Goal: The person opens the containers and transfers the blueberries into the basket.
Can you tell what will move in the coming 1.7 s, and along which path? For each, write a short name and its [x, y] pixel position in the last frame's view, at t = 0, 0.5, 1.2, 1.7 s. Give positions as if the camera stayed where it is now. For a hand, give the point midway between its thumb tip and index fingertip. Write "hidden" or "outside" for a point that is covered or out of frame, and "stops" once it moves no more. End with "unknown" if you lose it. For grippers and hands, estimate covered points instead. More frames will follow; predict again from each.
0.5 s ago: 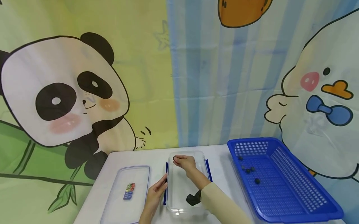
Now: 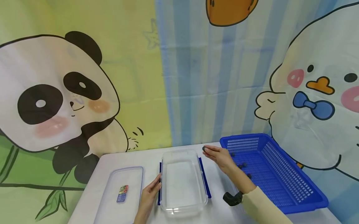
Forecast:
blueberry: [204, 148] [245, 160] hidden hidden
right hand: [205, 149] [246, 160] [245, 168] [246, 170]

